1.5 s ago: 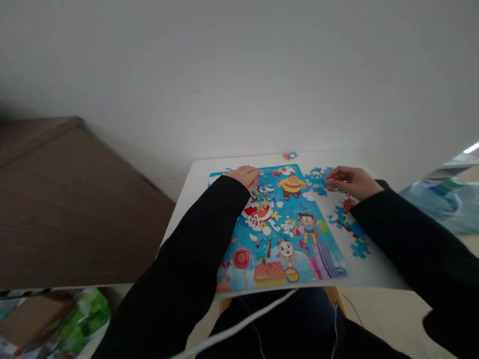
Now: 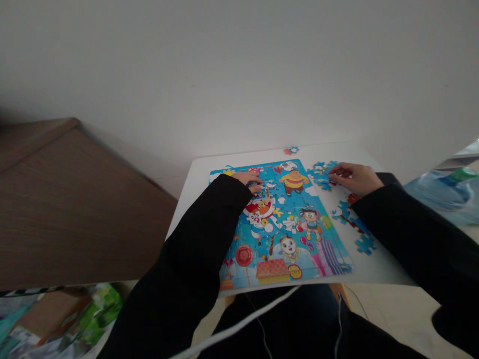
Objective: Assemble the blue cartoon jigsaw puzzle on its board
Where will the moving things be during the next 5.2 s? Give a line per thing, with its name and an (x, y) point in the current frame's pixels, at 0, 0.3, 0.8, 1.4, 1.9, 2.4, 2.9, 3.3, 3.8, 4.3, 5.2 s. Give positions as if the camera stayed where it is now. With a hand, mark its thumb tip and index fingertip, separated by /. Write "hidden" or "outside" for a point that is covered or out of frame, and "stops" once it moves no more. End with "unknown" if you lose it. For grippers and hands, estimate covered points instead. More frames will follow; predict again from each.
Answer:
red and white puzzle piece: hidden hidden hidden hidden (256, 217) (257, 215) (259, 210) (255, 217) (255, 214) (246, 213) (252, 213)
left hand: (260, 188)/(262, 182) (254, 186)/(259, 181) (256, 187)/(258, 182) (256, 184)/(259, 179) (257, 193)/(259, 180) (256, 208)/(261, 201) (261, 215)/(261, 207) (258, 225)/(253, 210) (253, 220)/(248, 214) (250, 216)/(245, 210) (253, 217)/(249, 210)
right hand: (329, 176)/(330, 176) (328, 177)/(329, 175) (329, 176)/(329, 176) (329, 177)/(328, 176) (328, 175)/(327, 174) (280, 201)/(275, 197) (270, 201)/(264, 194) (264, 212)/(258, 205) (266, 211)/(263, 205) (265, 218)/(260, 213) (265, 212)/(261, 207)

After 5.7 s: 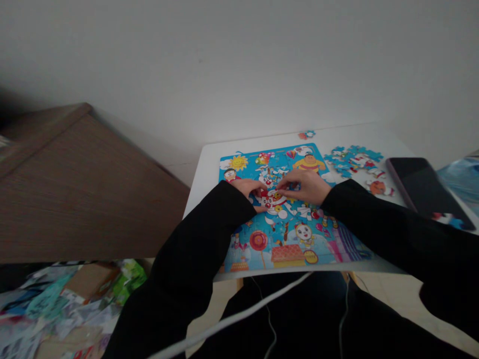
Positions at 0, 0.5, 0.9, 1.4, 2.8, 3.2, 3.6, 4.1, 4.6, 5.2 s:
blue puzzle piece: hidden hidden hidden hidden hidden hidden hidden (274, 222) (275, 222) (277, 248)
right hand: (279, 192)/(278, 191) (277, 193)/(277, 192) (277, 192)/(275, 192) (279, 190)/(274, 190) (275, 191)/(271, 192) (275, 197)/(273, 192) (276, 195)/(273, 192) (285, 237)/(272, 225) (282, 223)/(275, 218) (282, 245)/(279, 243)

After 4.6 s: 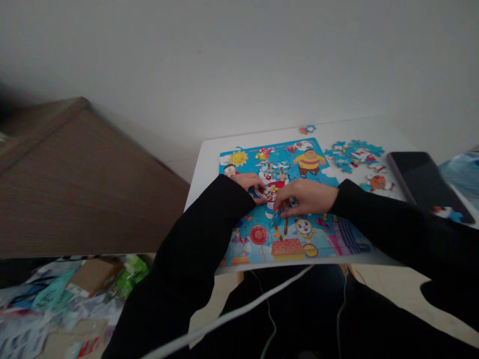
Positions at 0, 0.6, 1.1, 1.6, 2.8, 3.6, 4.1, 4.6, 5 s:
blue puzzle piece: (275, 216) (277, 242) (278, 241) (277, 245) hidden hidden hidden hidden hidden
left hand: (268, 200)/(264, 191) (267, 200)/(264, 190) (267, 200)/(264, 190) (267, 201)/(264, 191) (265, 196)/(264, 189) (271, 204)/(273, 177) (269, 207)/(273, 177) stops
right hand: (282, 218)/(275, 213) (282, 239)/(279, 237) (282, 236)/(277, 233) (287, 252)/(281, 243) (303, 194)/(301, 184) (332, 164)/(334, 160) (329, 181)/(330, 182) (327, 187)/(328, 185) (328, 185)/(328, 184)

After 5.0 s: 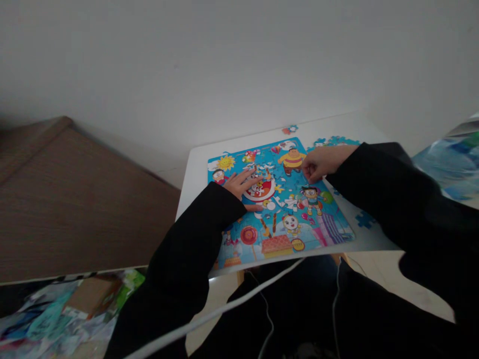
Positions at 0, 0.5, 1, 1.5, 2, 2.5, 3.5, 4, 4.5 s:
white and blue puzzle piece: hidden hidden hidden hidden hidden hidden (241, 178) (220, 151) (212, 152)
left hand: (261, 209)/(261, 177) (261, 210)/(261, 176) (262, 209)/(259, 174) (255, 205)/(252, 172) (257, 208)/(257, 181) (261, 202)/(257, 179) (255, 186)/(247, 175) (224, 152)/(224, 156) (214, 158)/(208, 154)
right hand: (312, 181)/(312, 180) (310, 206)/(312, 206) (285, 206)/(268, 176) (269, 204)/(258, 174) (267, 210)/(256, 178) (262, 206)/(256, 174) (252, 202)/(249, 178) (252, 204)/(247, 180) (251, 207)/(246, 182)

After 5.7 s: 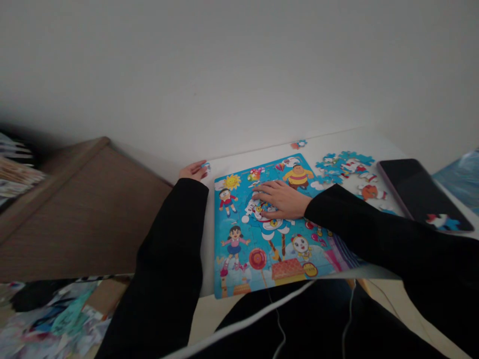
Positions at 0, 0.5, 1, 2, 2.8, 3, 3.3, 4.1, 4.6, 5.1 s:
white and blue puzzle piece: (207, 166) (241, 181) (229, 182) (243, 216) (243, 218) (244, 219) (243, 217) (297, 202) (305, 202) (308, 200)
left hand: (209, 167)/(209, 163) (239, 178)/(242, 170) (226, 179)/(229, 171) (246, 219)/(248, 210) (240, 222)/(249, 214) (239, 220)/(248, 214) (240, 220)/(247, 212) (314, 208)/(305, 192) (302, 207)/(309, 198) (307, 205)/(308, 197)
right hand: (261, 215)/(253, 200) (262, 213)/(253, 201) (262, 212)/(250, 204) (262, 215)/(254, 208) (262, 215)/(255, 208) (265, 196)/(258, 194) (295, 176)/(291, 178) (315, 187)/(309, 189) stops

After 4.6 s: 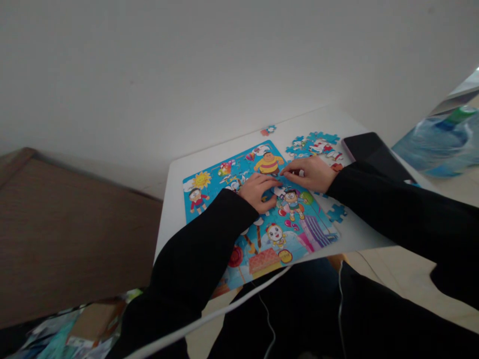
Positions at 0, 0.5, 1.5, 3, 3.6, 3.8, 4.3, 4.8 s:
light blue puzzle piece: (282, 177) (282, 176) (282, 176) (282, 176) (282, 181) (281, 179) (270, 139) (269, 145)
left hand: (276, 196)/(282, 186) (279, 194)/(280, 185) (277, 189)/(281, 183) (278, 194)/(280, 186) (274, 192)/(283, 186) (271, 187)/(279, 178) (270, 188)/(271, 176) (270, 188)/(272, 176)
right hand: (285, 174)/(281, 177) (285, 175)/(282, 177) (285, 176)/(281, 177) (285, 176)/(282, 179) (282, 188)/(282, 186) (281, 183)/(283, 181) (273, 145)/(269, 140) (269, 147)/(267, 144)

